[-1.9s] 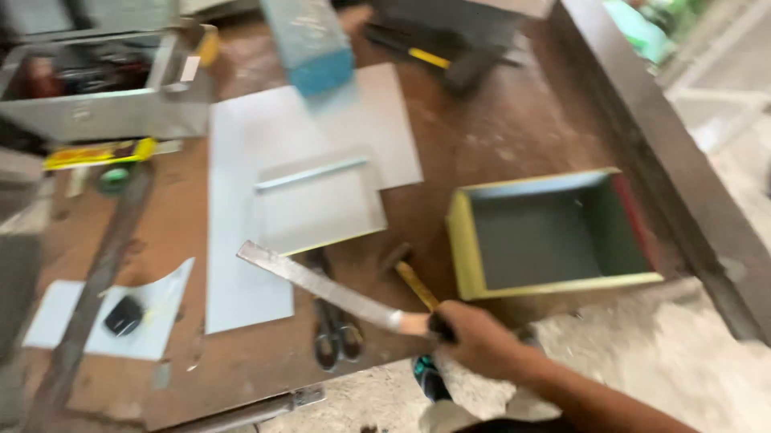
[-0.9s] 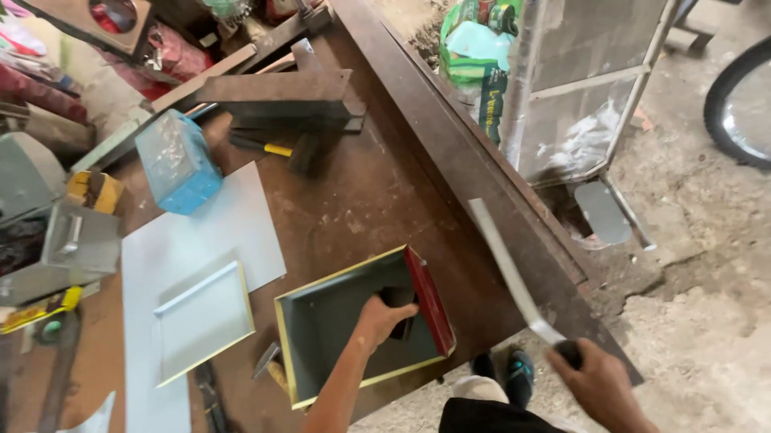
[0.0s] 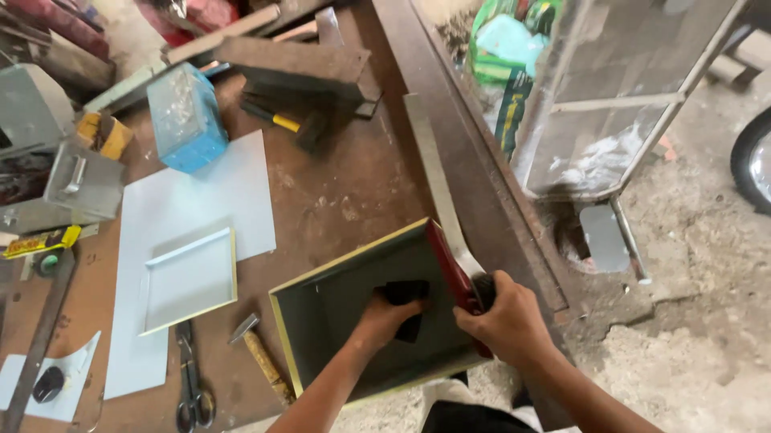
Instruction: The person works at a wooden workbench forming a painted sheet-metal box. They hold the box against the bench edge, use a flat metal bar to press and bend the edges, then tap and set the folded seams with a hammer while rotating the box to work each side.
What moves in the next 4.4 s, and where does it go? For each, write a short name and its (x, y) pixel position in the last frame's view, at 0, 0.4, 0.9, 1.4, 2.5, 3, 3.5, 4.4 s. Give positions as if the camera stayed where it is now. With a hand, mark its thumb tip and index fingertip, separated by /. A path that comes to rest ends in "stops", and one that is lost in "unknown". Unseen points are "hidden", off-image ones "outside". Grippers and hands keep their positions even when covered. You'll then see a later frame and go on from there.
sheet-metal box with red side and yellow edges: (376, 313) (438, 324) (451, 340) (457, 341) (455, 314) (448, 314) (457, 312) (458, 300)
bent flat metal bar with black handle: (446, 210) (536, 227) (544, 236) (549, 243) (550, 227) (567, 279) (607, 282) (538, 339)
dark metal block: (407, 307) (478, 291) (490, 322) (493, 313) (498, 298) (491, 290) (493, 293) (488, 277)
left hand: (422, 305)/(417, 295) (499, 309)/(460, 272) (521, 350)/(458, 274) (519, 346)/(457, 266) (509, 281)/(505, 283) (518, 284)/(506, 282) (528, 296)/(508, 280) (512, 281)/(508, 283)
right hand: (456, 311)/(482, 297) (532, 328)/(553, 314) (539, 338)/(559, 329) (542, 338)/(562, 330) (538, 321)/(563, 313) (610, 351)/(628, 354) (716, 298)/(731, 295) (592, 409)/(587, 409)

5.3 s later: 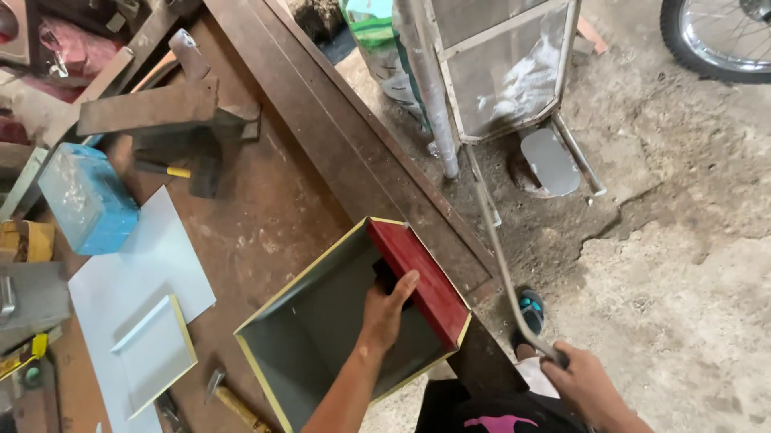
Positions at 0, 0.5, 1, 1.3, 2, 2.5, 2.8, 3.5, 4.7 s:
bent flat metal bar with black handle: (506, 277) (485, 311) (463, 290) (468, 274) (466, 272) (466, 305) (477, 311) (464, 302) (457, 319)
right hand: (542, 368)/(546, 366) (537, 369)/(538, 368) (521, 344)/(522, 333) (510, 337)/(511, 333) (514, 338)/(514, 332) (518, 360)/(515, 350) (533, 372)/(539, 366) (520, 356)/(521, 352) (528, 369)/(523, 350)

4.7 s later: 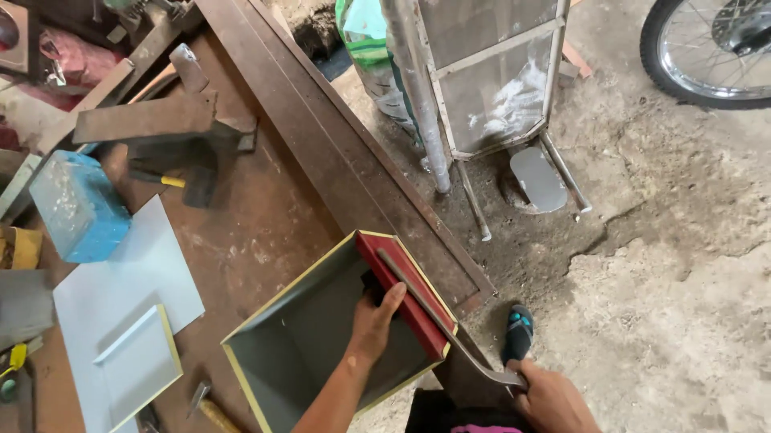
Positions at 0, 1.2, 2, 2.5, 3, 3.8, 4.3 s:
bent flat metal bar with black handle: (448, 334) (481, 377) (489, 400) (481, 380) (533, 321) (532, 306) (484, 366)
right hand: (519, 382)/(513, 364) outside/(556, 432) outside outside/(563, 426) (633, 309)/(632, 299) (632, 291)/(640, 286) (526, 402)/(532, 412)

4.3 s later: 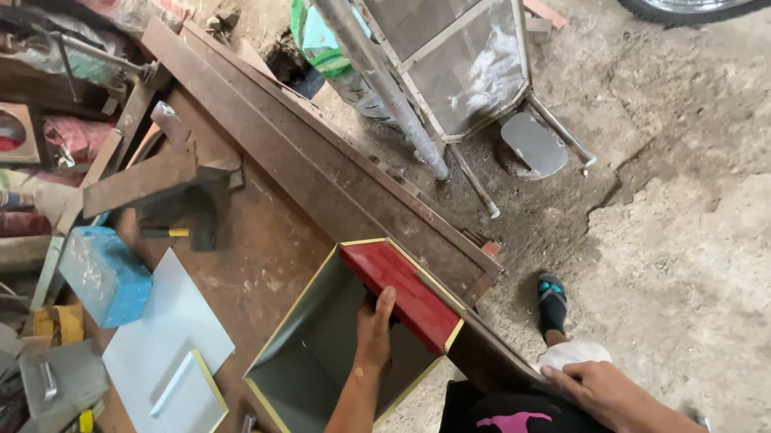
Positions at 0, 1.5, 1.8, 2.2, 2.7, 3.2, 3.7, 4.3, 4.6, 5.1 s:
sheet-metal box with red side and yellow edges: (352, 342) (345, 356) (348, 356) (343, 350) (348, 348) (358, 335) (363, 337) (361, 342) (357, 341) (354, 356)
bent flat metal bar with black handle: (500, 346) hidden (520, 334) (507, 323) (531, 322) (547, 317) (535, 347) (510, 350) (512, 327) (504, 315)
dark metal block: (375, 303) (372, 301) (377, 307) (408, 338) (413, 342) (411, 330) (410, 336) (412, 336) (414, 332) (406, 343)
left hand: (388, 291)/(396, 282) (388, 315)/(374, 289) (387, 305)/(382, 280) (397, 320)/(411, 302) (424, 328)/(424, 306) (428, 317)/(425, 301) (429, 324)/(429, 312) (430, 324)/(428, 308) (430, 323)/(430, 308) (418, 331)/(417, 317)

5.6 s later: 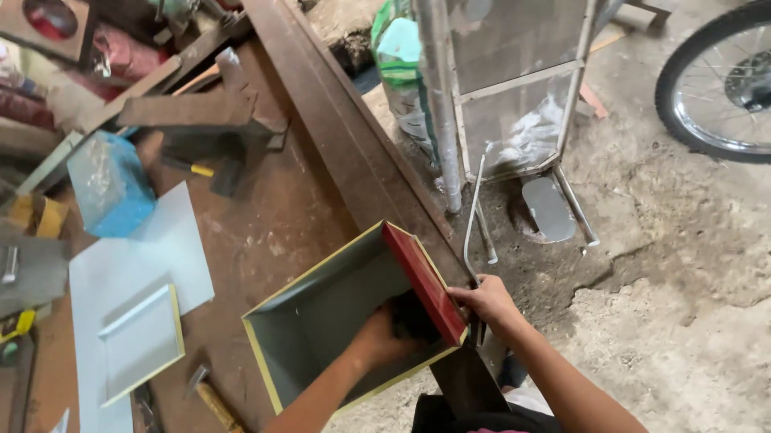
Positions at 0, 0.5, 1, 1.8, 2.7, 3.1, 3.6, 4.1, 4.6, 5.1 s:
bent flat metal bar with black handle: (469, 241) (452, 248) (458, 239) (459, 248) (472, 305) (502, 298) (508, 325) (492, 348) (498, 328) (550, 307)
dark metal block: (412, 315) (384, 283) (387, 273) (381, 268) (382, 274) (384, 279) (386, 278) (387, 283) (404, 294) (403, 293)
left hand: (426, 342)/(424, 317) (408, 299)/(392, 276) (405, 266)/(401, 265) (385, 259)/(392, 264) (406, 272)/(406, 270) (407, 276)/(408, 275) (409, 276)/(410, 279) (406, 274)/(409, 281) (418, 275)/(418, 287) (410, 277)/(415, 279)
right hand: (448, 291)/(457, 294) (442, 289)/(456, 303) (445, 284)/(456, 297) (446, 288)/(467, 303) (506, 330)/(519, 361) (536, 323)/(547, 355) (542, 318)/(553, 354) (537, 382)/(554, 410) (541, 368)/(546, 401) (530, 413)/(534, 430)

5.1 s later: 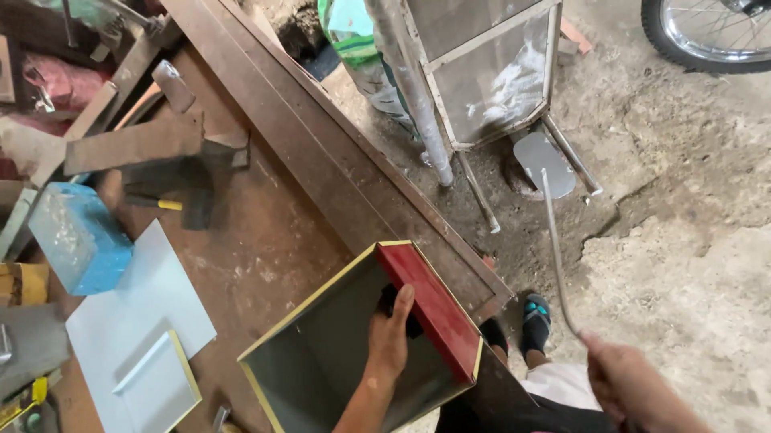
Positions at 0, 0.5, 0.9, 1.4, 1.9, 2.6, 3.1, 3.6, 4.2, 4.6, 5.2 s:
sheet-metal box with red side and yellow edges: (360, 343) (362, 342) (361, 340) (358, 345) (361, 340) (354, 324) (382, 327) (373, 342) (376, 340) (373, 338) (369, 348)
bent flat metal bar with black handle: (560, 283) (503, 327) (490, 323) (494, 313) (480, 321) (463, 286) (449, 253) (539, 290) (540, 380) (567, 345) (513, 372)
dark metal block: (398, 308) (397, 307) (394, 296) (388, 301) (396, 298) (434, 303) (456, 306) (440, 328) (431, 340) stops
left hand: (402, 291)/(410, 286) (401, 288)/(412, 285) (406, 282)/(413, 283) (401, 289)/(409, 287) (405, 281)/(413, 296) (402, 290)/(409, 291) (450, 293)/(441, 298) (451, 305)/(453, 302) (436, 306)/(428, 295) (435, 312)/(428, 295) (440, 314)/(436, 301)
right hand: (550, 399)/(556, 412) (548, 360)/(566, 388) (535, 367)/(570, 400) (536, 354)/(534, 375) (520, 354)/(520, 377) (488, 319)/(510, 341) (459, 320)/(484, 305) (606, 374)/(627, 397) (630, 422)/outside (614, 391)/(622, 417) (573, 405)/(578, 418)

